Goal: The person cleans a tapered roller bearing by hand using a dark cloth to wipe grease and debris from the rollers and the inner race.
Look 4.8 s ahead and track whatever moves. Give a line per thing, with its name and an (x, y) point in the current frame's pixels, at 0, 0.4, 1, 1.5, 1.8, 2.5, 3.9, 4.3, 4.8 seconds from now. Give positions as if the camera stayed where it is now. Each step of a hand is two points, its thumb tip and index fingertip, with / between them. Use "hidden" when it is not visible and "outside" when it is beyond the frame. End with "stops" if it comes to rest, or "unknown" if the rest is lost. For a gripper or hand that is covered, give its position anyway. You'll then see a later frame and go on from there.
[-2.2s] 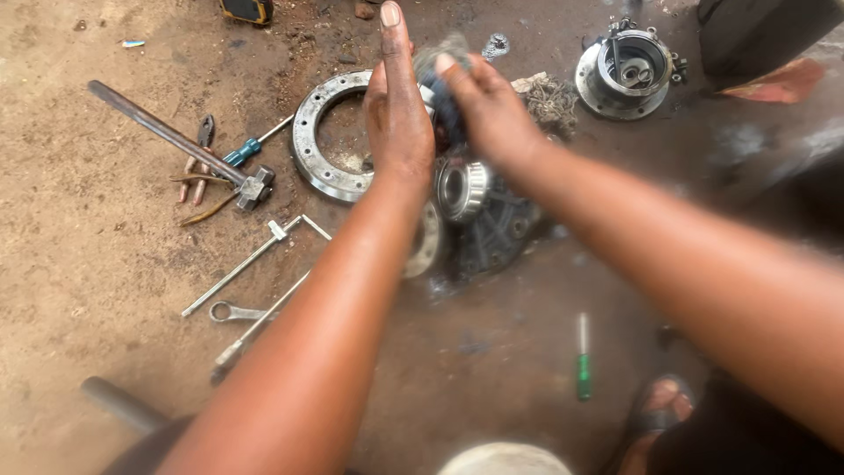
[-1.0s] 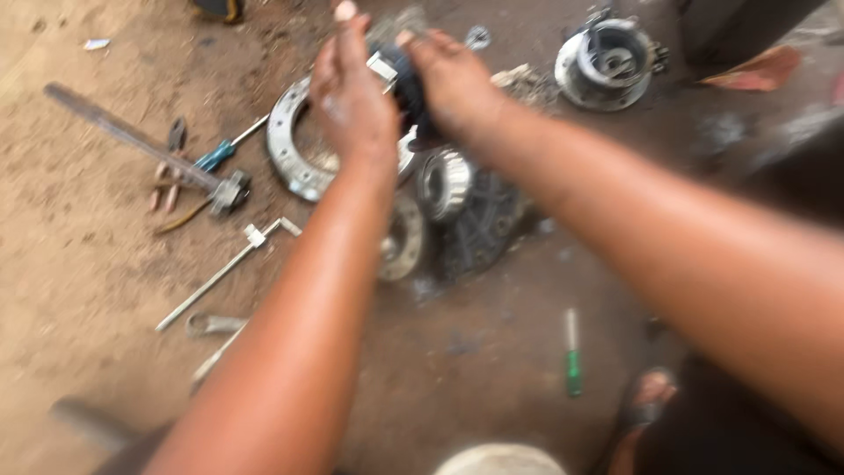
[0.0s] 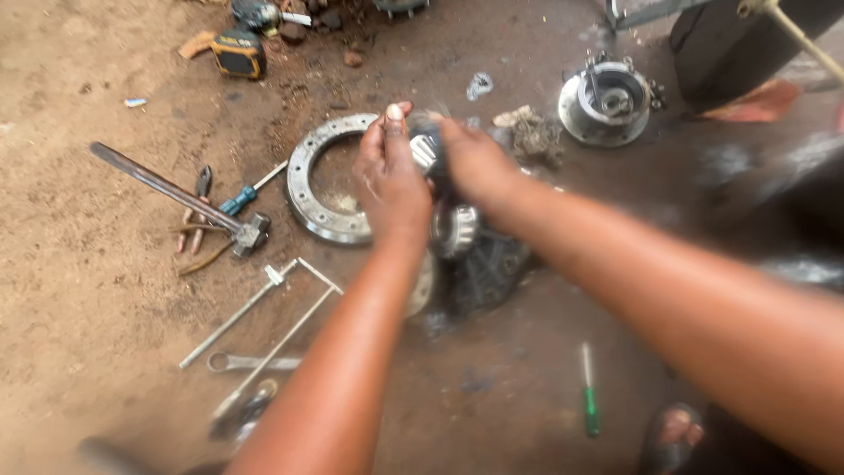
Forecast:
tapered roller bearing: (423, 152) (421, 132) (416, 135) (421, 129) (426, 128) (437, 127) hidden (448, 135) (439, 130)
dark cleaning cloth: (437, 148) (445, 141) (436, 143) (442, 145) (430, 86) (458, 156) hidden (463, 149) (458, 162)
left hand: (393, 111)/(411, 109) (380, 96)/(410, 86) (360, 100)/(395, 97) (363, 89)/(398, 86) (387, 86)/(427, 96) (390, 79)/(407, 91) (398, 80)/(454, 109) (392, 90)/(429, 87) (396, 75)/(413, 90)
right hand: (445, 113)/(424, 136) (463, 100)/(431, 136) (456, 107)/(424, 121) (471, 119)/(434, 139) (430, 108)/(448, 81) (469, 114)/(428, 132) (426, 90)/(444, 113) (472, 94)/(432, 117) (468, 113)/(438, 148)

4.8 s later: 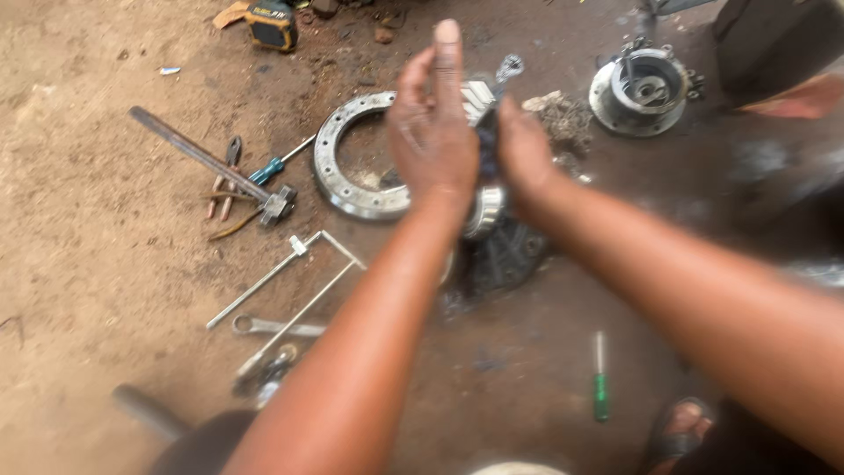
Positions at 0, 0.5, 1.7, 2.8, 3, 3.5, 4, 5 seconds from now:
tapered roller bearing: (476, 103) (486, 91) (433, 109) (426, 108) (470, 115) (469, 104) (454, 111) (436, 103)
dark cleaning cloth: (489, 139) (490, 25) (453, 59) (453, 109) (470, 70) (474, 38) (464, 68) (470, 84)
left hand: (439, 44)/(451, 62) (452, 37)/(495, 56) (411, 51)/(445, 68) (397, 50)/(444, 67) (433, 41)/(472, 61) (421, 45)/(444, 63) (426, 64)/(463, 80) (406, 52)/(442, 69)
right hand: (503, 89)/(470, 124) (513, 20)/(499, 34) (468, 91)/(474, 68) (462, 88)/(469, 59) (470, 24)/(467, 9) (461, 58)/(459, 42) (448, 73)/(460, 56) (470, 88)/(473, 73)

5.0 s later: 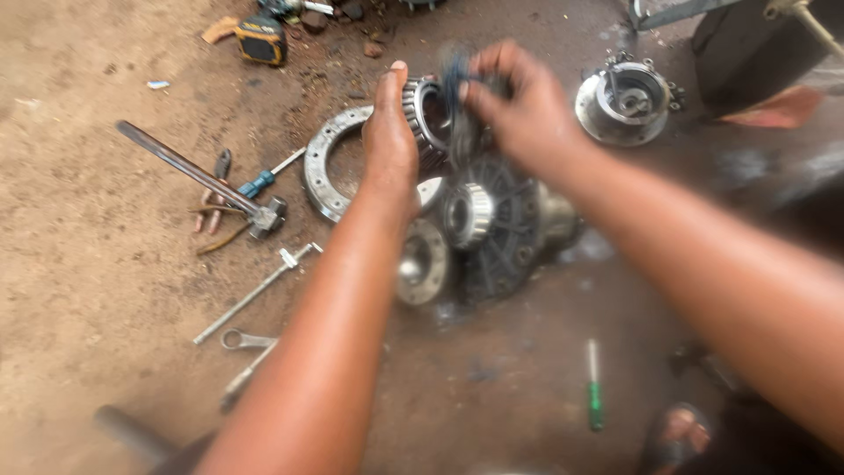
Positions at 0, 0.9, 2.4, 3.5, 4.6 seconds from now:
tapered roller bearing: (426, 113) (439, 116) (404, 109) (412, 142) (421, 128)
dark cleaning cloth: (459, 95) (455, 98) (467, 122) (420, 123) (459, 125)
left hand: (396, 64)/(431, 81) (412, 57)/(443, 78) (357, 63)/(401, 68) (382, 85)/(411, 94) (412, 85)/(408, 87)
right hand: (459, 99)/(461, 85) (468, 107)/(466, 97) (452, 91)/(456, 121) (430, 141)/(418, 122) (453, 127)/(456, 137)

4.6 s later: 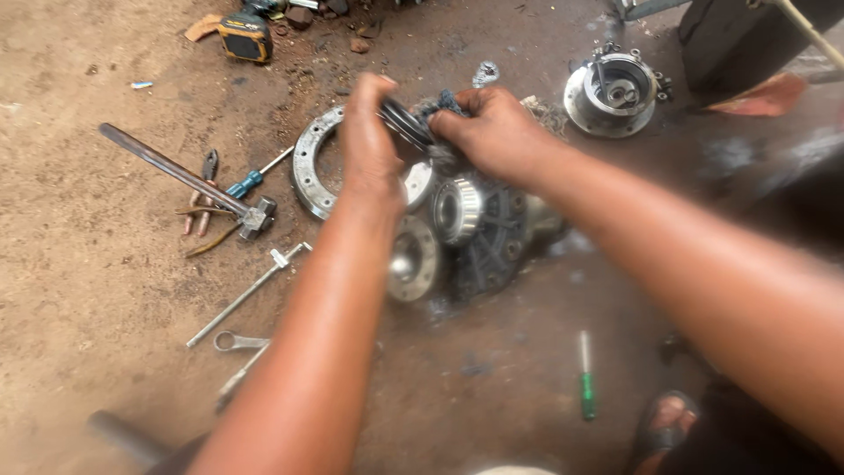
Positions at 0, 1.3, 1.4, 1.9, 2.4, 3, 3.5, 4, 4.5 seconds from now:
tapered roller bearing: (405, 125) (431, 134) (426, 134) (430, 121) (411, 116) (401, 103) (444, 142) (449, 148) (452, 123)
dark cleaning cloth: (443, 121) (459, 76) (447, 77) (466, 83) (474, 57) (402, 139) (435, 100) (449, 109) (449, 131)
left hand: (393, 82)/(391, 84) (407, 67)/(447, 88) (390, 50)/(456, 84) (402, 45)/(436, 80) (368, 51)/(413, 72) (376, 52)/(417, 68) (408, 79)/(440, 95) (427, 88)/(449, 101) (408, 104)/(434, 119)
right hand: (436, 124)/(441, 133) (441, 88)/(439, 84) (436, 94)/(436, 92) (448, 98)/(441, 93) (446, 23)/(448, 40) (416, 159)/(416, 137) (432, 90)/(433, 84) (458, 109)/(467, 97) (423, 141)/(425, 116)

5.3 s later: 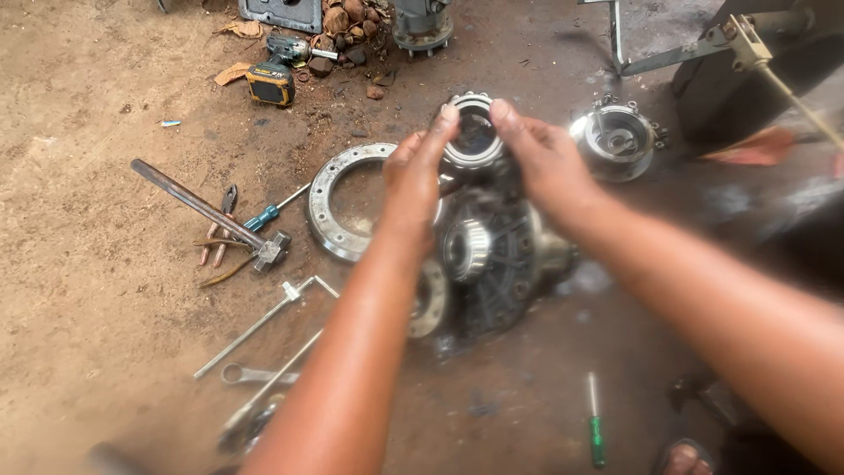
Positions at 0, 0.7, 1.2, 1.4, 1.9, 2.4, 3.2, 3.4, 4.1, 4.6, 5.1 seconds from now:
tapered roller bearing: (472, 132) (467, 132) (515, 153) (537, 163) hidden hidden hidden (444, 164) hidden hidden (454, 172)
dark cleaning cloth: (508, 172) (482, 156) (538, 158) (560, 159) (503, 166) (490, 139) (456, 172) (474, 162) (450, 174) (434, 157) (474, 177)
left hand: (448, 113)/(456, 134) (415, 96)/(450, 120) (469, 103)/(501, 146) (530, 119)/(524, 193) (461, 93)/(487, 175) (425, 89)/(452, 92) (411, 102)/(446, 117) (379, 118)/(438, 125) (425, 128)/(447, 148) (421, 120)/(440, 139) (419, 126)/(450, 146)
right hand: (499, 114)/(475, 135) (458, 154)/(468, 149) (456, 142)/(449, 148) (506, 109)/(484, 145) (506, 117)/(495, 132) (511, 100)/(487, 116) (474, 126)/(472, 134) (506, 127)/(480, 143) (452, 147)/(453, 146) (444, 132)/(444, 133) (472, 125)/(454, 150)

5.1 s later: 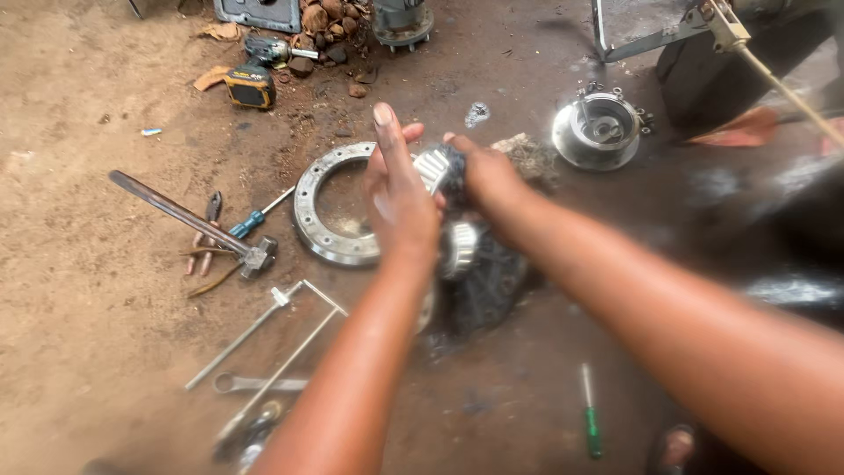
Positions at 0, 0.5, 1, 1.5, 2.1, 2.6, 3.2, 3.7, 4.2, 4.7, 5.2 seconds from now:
tapered roller bearing: (431, 170) (438, 154) (438, 141) (410, 140) hidden hidden hidden hidden (438, 158) (390, 146) (372, 125)
dark cleaning cloth: (452, 174) (457, 178) (450, 133) (440, 104) (449, 109) (447, 148) (451, 121) (451, 125) (452, 167) (428, 166) (411, 162)
left hand: (391, 126)/(426, 144) (387, 114)/(418, 102) (388, 95)/(423, 103) (379, 83)/(415, 92) (402, 81)/(439, 109) (410, 74)/(426, 91) (401, 83)/(442, 121) (413, 109)/(432, 147) (395, 110)/(422, 119) (320, 95)/(364, 111) (359, 115)/(386, 122)
right hand: (446, 122)/(432, 147) (464, 134)/(437, 159) (453, 100)/(443, 123) (448, 92)/(433, 108) (447, 89)/(451, 88) (436, 79)/(432, 100) (453, 93)/(438, 115) (436, 116)/(424, 135) (441, 120)/(418, 135) (425, 143)/(414, 155) (412, 168)/(403, 141)

